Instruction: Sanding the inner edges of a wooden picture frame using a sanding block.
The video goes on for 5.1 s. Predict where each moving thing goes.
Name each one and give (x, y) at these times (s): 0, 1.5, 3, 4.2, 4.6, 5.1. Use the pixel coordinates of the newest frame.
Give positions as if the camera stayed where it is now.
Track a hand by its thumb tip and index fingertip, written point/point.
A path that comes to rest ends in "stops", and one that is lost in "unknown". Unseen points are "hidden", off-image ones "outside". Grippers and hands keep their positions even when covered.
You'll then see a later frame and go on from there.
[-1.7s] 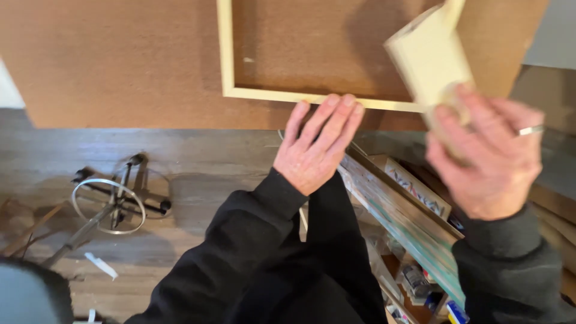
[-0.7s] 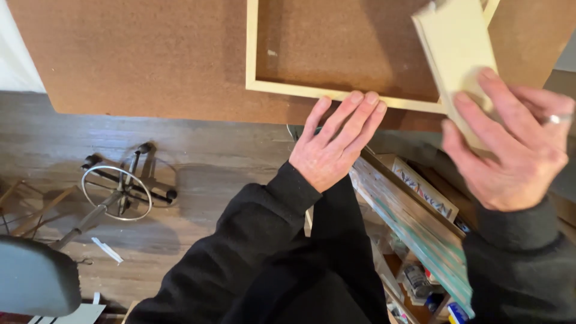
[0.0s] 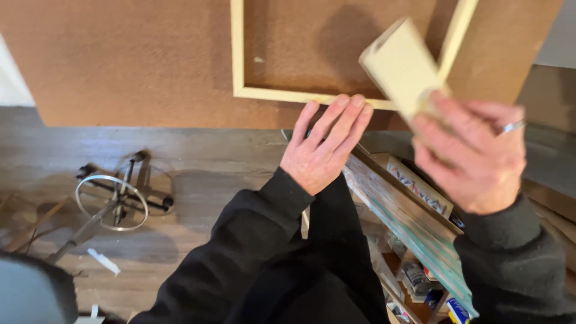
pale yellow sanding block: (416, 90) (427, 77) (450, 74) (438, 104) (467, 91) (425, 116)
right hand: (428, 137)/(428, 125) (429, 129)/(436, 111) (432, 126)/(436, 109) (443, 147)/(436, 143) (464, 137)/(464, 128) (455, 137)/(458, 122)

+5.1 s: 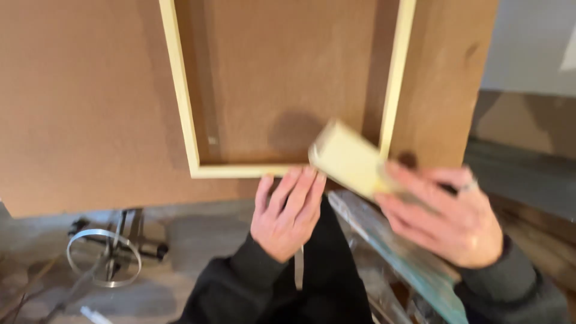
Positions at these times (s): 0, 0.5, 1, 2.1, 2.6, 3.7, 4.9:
pale yellow sanding block: (378, 178) (408, 152) (382, 176) (378, 144) (394, 151) hidden (480, 247)
left hand: (315, 195)/(324, 177) (314, 196)/(321, 177) (312, 195)/(320, 176) (312, 198)/(321, 176) (310, 196)/(319, 175) (329, 201)/(333, 177) (344, 207)/(352, 189)
right hand: (407, 198)/(406, 185) (411, 193)/(404, 186) (390, 202)/(384, 193) (387, 191)/(382, 186) (402, 195)/(393, 188) unknown

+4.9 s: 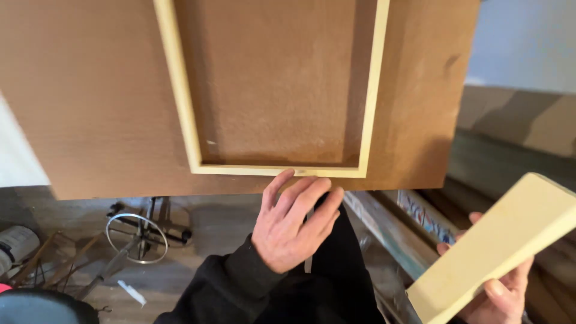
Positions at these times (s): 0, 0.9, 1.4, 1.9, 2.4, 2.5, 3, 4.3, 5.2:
pale yellow sanding block: (493, 252) (410, 124) (513, 110) outside outside (528, 80) (435, 197) (444, 208) (441, 208)
left hand: (333, 206)/(340, 188) (370, 188)/(352, 169) (387, 192)/(371, 168) (424, 222)/(448, 207) (442, 254)/(432, 210) (402, 234)/(395, 182) (387, 192)/(367, 177) (385, 193)/(363, 171) (386, 193)/(363, 169)
right hand: (491, 280)/(510, 224) (379, 145)/(392, 90) (477, 119)/(564, 10) unknown

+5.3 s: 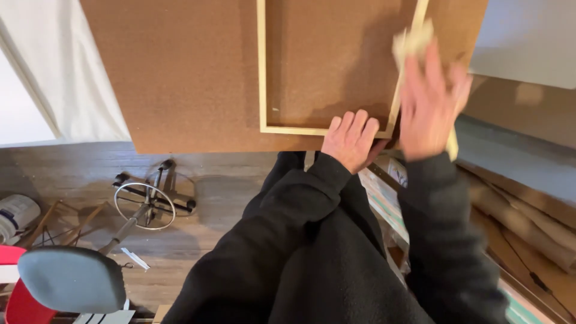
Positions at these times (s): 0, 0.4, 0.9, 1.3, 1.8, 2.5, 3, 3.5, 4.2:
pale yellow sanding block: (427, 90) (425, 78) outside outside outside (440, 6) outside outside outside
right hand: (406, 94)/(406, 68) (403, 89)/(406, 60) (420, 13)/outside outside outside outside outside outside outside

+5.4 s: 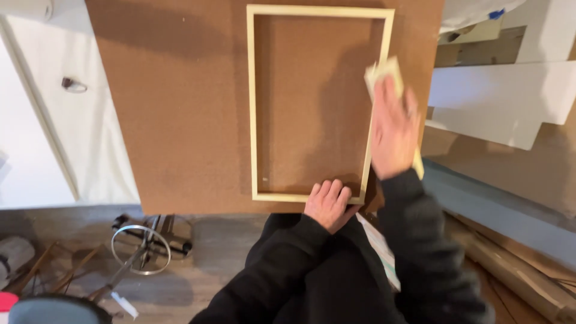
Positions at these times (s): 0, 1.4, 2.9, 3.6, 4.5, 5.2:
pale yellow sanding block: (395, 119) (397, 104) (377, 193) (413, 119) (381, 189) (384, 180)
right hand: (378, 108)/(378, 79) (381, 105)/(376, 72) (363, 185)/(360, 164) (376, 109)/(376, 94) (366, 187)/(363, 166) (369, 181)/(366, 158)

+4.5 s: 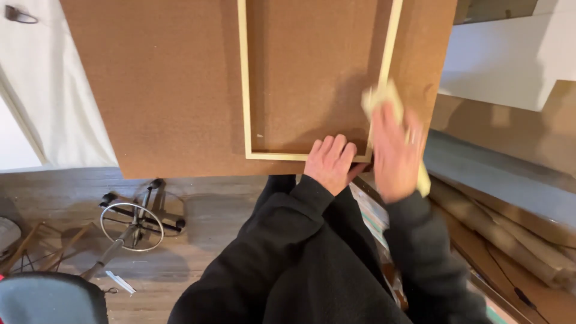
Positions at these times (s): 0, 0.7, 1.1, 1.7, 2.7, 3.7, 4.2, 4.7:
pale yellow sanding block: (397, 140) (400, 129) (393, 156) (406, 127) (390, 144) (395, 136) (398, 135) (401, 124)
right hand: (378, 140)/(376, 115) (383, 131)/(381, 105) (377, 152)/(373, 129) (385, 133)/(384, 107) (377, 143)/(375, 120) (381, 136)/(378, 112) (382, 142)/(378, 118) (384, 132)/(381, 108)

